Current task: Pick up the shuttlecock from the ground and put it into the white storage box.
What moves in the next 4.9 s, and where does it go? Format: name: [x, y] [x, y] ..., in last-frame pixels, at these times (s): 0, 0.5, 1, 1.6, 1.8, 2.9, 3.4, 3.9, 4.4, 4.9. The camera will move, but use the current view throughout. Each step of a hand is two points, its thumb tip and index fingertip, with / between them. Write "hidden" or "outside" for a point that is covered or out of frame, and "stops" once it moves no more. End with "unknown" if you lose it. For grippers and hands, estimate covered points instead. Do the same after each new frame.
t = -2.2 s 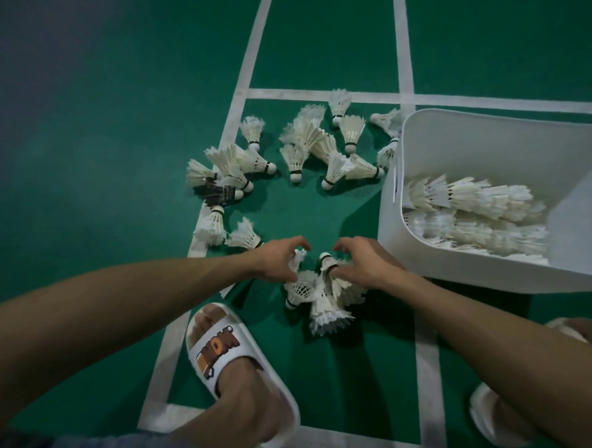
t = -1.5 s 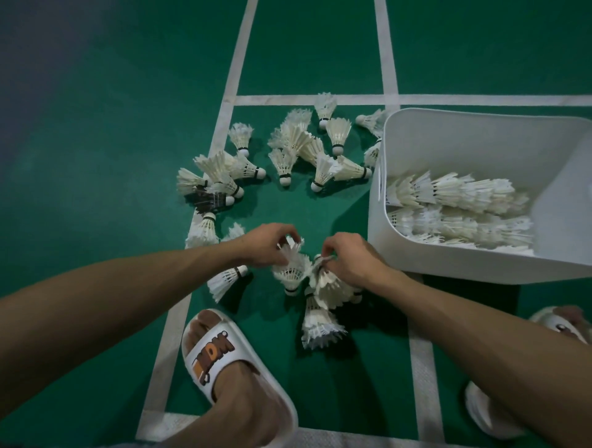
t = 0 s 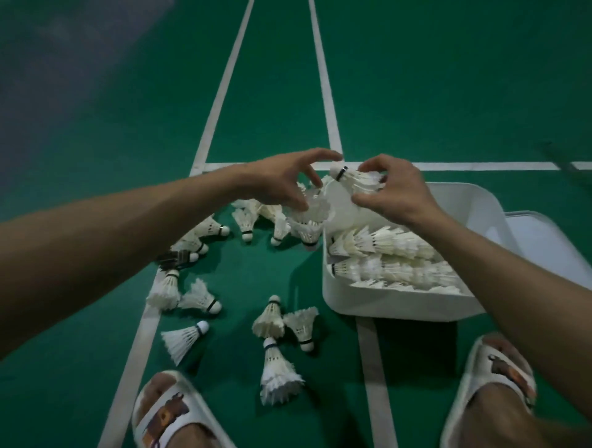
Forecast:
white feather shuttlecock: [356, 179] [458, 222] [461, 237] [447, 236] [440, 236] hidden hidden hidden hidden hidden
white feather shuttlecock: [308, 226] [384, 267] [397, 268] [396, 265] [396, 265] [441, 244] [464, 249] [466, 237] [453, 230] [447, 235]
white feather shuttlecock: [313, 205] [406, 242] [400, 247] [397, 245] [395, 245] [428, 239] [407, 243] [405, 243] [400, 244] [396, 243]
left hand: [304, 213]/[339, 159] [384, 249]/[434, 219] [394, 254]/[443, 239] [393, 252]/[438, 232] [393, 251]/[439, 231] [425, 232]/[437, 207] [414, 252]/[451, 222] [410, 250]/[443, 233] [405, 251]/[439, 231] [404, 250]/[436, 233]
right hand: [352, 197]/[359, 167] [461, 237]/[458, 211] [464, 249]/[465, 219] [432, 248]/[448, 232] [429, 253]/[436, 232] [428, 258]/[429, 206] [457, 255]/[452, 225] [460, 235]/[472, 223] [444, 234]/[456, 222] [444, 245]/[452, 220]

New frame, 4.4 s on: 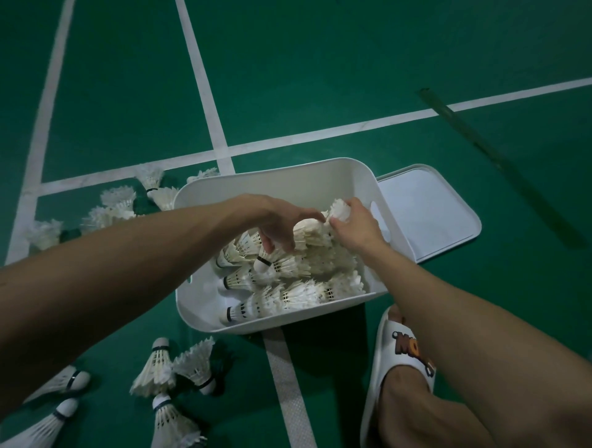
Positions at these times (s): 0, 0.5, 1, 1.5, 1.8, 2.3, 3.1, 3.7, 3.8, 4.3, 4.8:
white feather shuttlecock: [265, 259] [263, 258] [264, 259] [263, 250] [277, 241] [280, 225] [240, 282] [234, 288] [238, 291] [232, 290] hidden
left hand: [291, 250]/[325, 216] [290, 249]/[323, 219] [291, 250]/[325, 218] [286, 240]/[310, 211] [287, 235]/[304, 212] [277, 243]/[277, 195] [227, 255]/[246, 235] [222, 250]/[250, 232] [221, 252]/[251, 232] [222, 258]/[253, 233] [191, 221]/[194, 208]
right hand: [331, 218]/[342, 201] [335, 229]/[338, 200] [338, 231]/[335, 213] [337, 239]/[343, 208] [288, 244]/[291, 193] [279, 249]/[287, 204] [243, 294]/[244, 261] [233, 305]/[240, 273] [237, 310]/[240, 272] [234, 318]/[230, 276] [187, 268]/[198, 262]

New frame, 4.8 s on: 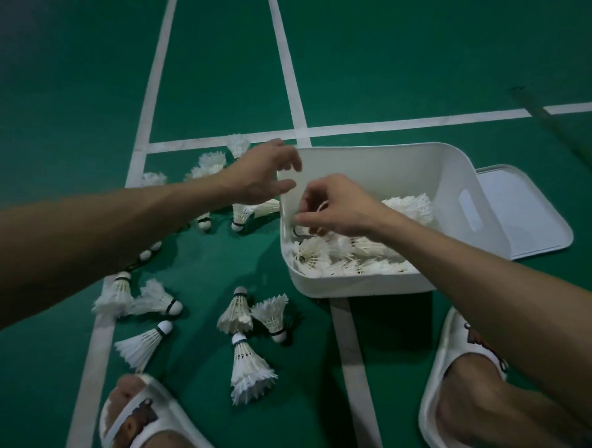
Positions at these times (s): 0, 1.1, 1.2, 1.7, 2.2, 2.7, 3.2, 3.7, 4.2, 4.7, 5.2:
white feather shuttlecock: [272, 317] [272, 317] [280, 335] [257, 318] [369, 199] [340, 243] [319, 255] [317, 253] [330, 251] hidden hidden
white feather shuttlecock: [236, 312] [236, 312] [237, 308] [222, 269] [273, 104] [316, 170] [316, 168] [318, 169] [328, 185] [333, 207] [322, 203]
white feather shuttlecock: [248, 364] [248, 364] [253, 364] [221, 302] [286, 151] [315, 201] [312, 202] [314, 201] [319, 209] [357, 217] [356, 232]
left hand: [296, 182]/[299, 171] [246, 348]/[248, 301] [264, 349]/[251, 300] [232, 311]/[237, 257] [292, 169]/[291, 99] [320, 218]/[332, 169] [321, 217]/[330, 167] [320, 219]/[332, 169] [323, 230]/[343, 189] [326, 246]/[360, 208] [324, 231]/[342, 195]
right hand: [295, 219]/[303, 216] [278, 350]/[255, 313] [291, 337]/[264, 312] [254, 335]/[257, 299] [356, 213]/[367, 191] [345, 253]/[343, 222] [324, 272]/[323, 236] [320, 271]/[321, 231] [348, 219]/[354, 196] [354, 234]/[337, 186] [351, 241]/[349, 207]

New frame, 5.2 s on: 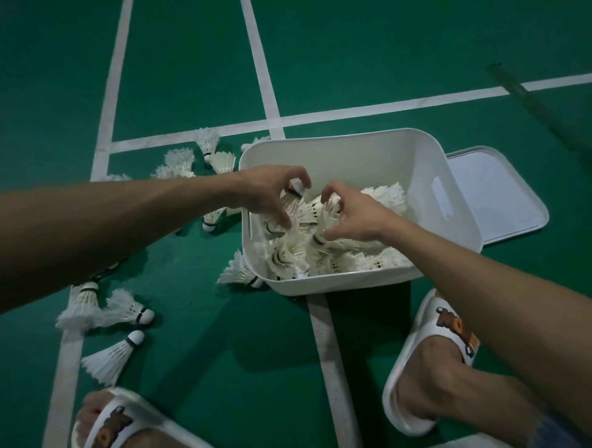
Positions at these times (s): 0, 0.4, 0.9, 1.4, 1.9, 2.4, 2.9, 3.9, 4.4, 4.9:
white feather shuttlecock: [289, 199] [287, 199] [289, 203] [337, 216] [324, 244] [322, 244] [313, 251] hidden hidden hidden
white feather shuttlecock: [326, 227] [307, 252] [306, 249] [312, 255] hidden hidden hidden hidden hidden hidden
white feather shuttlecock: [240, 272] [240, 272] [240, 272] [240, 272] [240, 272] [240, 272] [240, 272] [240, 272] [238, 278] [204, 254]
white feather shuttlecock: [128, 309] [128, 309] [128, 309] [128, 309] [128, 309] [128, 309] [128, 309] [128, 309] [148, 317] [140, 228]
bright white shuttlecock: [112, 358] [112, 358] [112, 358] [112, 358] [112, 358] [112, 358] [112, 358] [112, 358] [131, 347] [129, 262]
left hand: [293, 229]/[311, 189] [293, 230]/[307, 189] [300, 227]/[300, 185] [321, 237]/[321, 206] [289, 259]/[318, 230] [292, 260]/[314, 232] [280, 208]/[290, 187] [129, 356]/[153, 291] [142, 355]/[159, 305] [154, 270]/[151, 215]
right hand: [322, 236]/[319, 200] [307, 268]/[309, 231] [309, 256]/[312, 218] [343, 237]/[337, 203] [323, 263]/[321, 224] [332, 262]/[329, 236] [307, 215]/[315, 191] [216, 293]/[206, 259] [234, 276]/[231, 276] [191, 250]/[171, 233]

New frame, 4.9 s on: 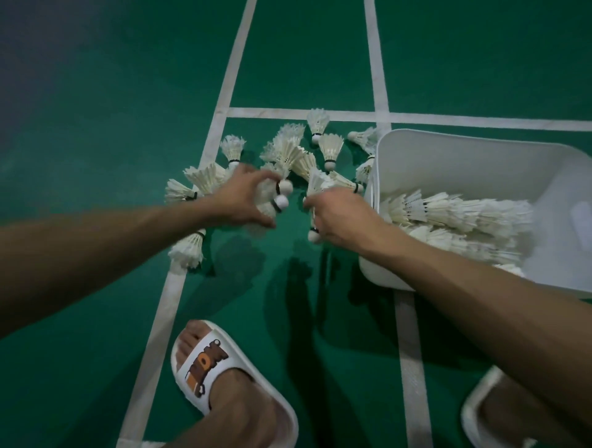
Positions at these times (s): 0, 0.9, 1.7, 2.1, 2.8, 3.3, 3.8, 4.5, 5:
white feather shuttlecock: [316, 224] [472, 246] [456, 250] [445, 247] [458, 247] hidden hidden hidden hidden
white feather shuttlecock: [274, 186] [453, 201] [440, 201] [449, 196] [483, 195] [493, 198] [526, 201] [457, 248] [459, 245]
bright white shuttlecock: [265, 212] [447, 217] [435, 218] [444, 214] [474, 214] [488, 216] [463, 223] [435, 228] [434, 226]
left hand: [277, 226]/[281, 177] [438, 234]/[460, 194] [428, 235]/[447, 194] [437, 232]/[454, 189] [468, 233]/[486, 187] [477, 235]/[498, 184] [457, 240]/[479, 206] [423, 246]/[461, 231] [423, 245]/[462, 228]
right hand: [318, 216]/[300, 197] [478, 258]/[482, 234] [458, 269]/[448, 235] [446, 267]/[442, 220] [485, 214]/[490, 194] [499, 210]/[506, 195] [529, 189]/[536, 183] [456, 262]/[457, 232] [463, 259]/[458, 228]

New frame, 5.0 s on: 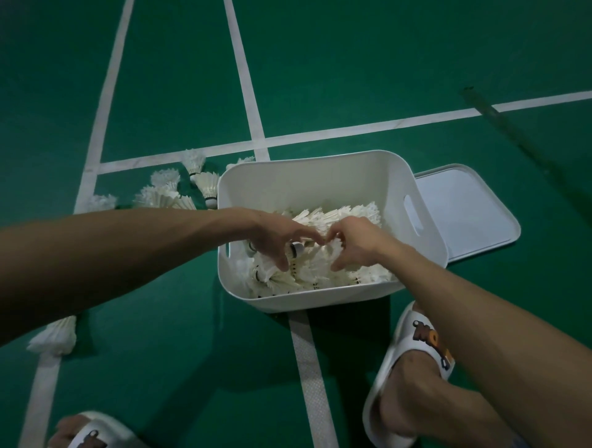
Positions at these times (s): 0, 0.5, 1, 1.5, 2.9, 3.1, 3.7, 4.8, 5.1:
bright white shuttlecock: [290, 249] [301, 228] [357, 225] [340, 261] [331, 267] [331, 267] hidden hidden hidden
black shuttlecock: hidden hidden hidden hidden hidden hidden hidden [76, 300] [76, 284]
white feather shuttlecock: [55, 335] [55, 335] [55, 335] [55, 335] [55, 335] [55, 335] [55, 335] [72, 324] [73, 312]
bunch of white shuttlecocks: hidden hidden hidden hidden hidden hidden [75, 253] [75, 261] [89, 248]
left hand: [287, 269]/[322, 241] [309, 238]/[322, 218] [339, 257]/[337, 218] [301, 275]/[339, 243] [298, 238]/[308, 218] [262, 209]/[264, 190] [79, 291]/[70, 259] [82, 333]/[79, 280] [88, 314]/[88, 270]
right hand: [330, 270]/[325, 240] [335, 247]/[339, 221] [359, 245]/[356, 217] [343, 278]/[340, 248] [330, 229]/[335, 213] [264, 215]/[270, 198] [128, 270]/[137, 254] [98, 281]/[61, 256] [105, 274]/[75, 238]

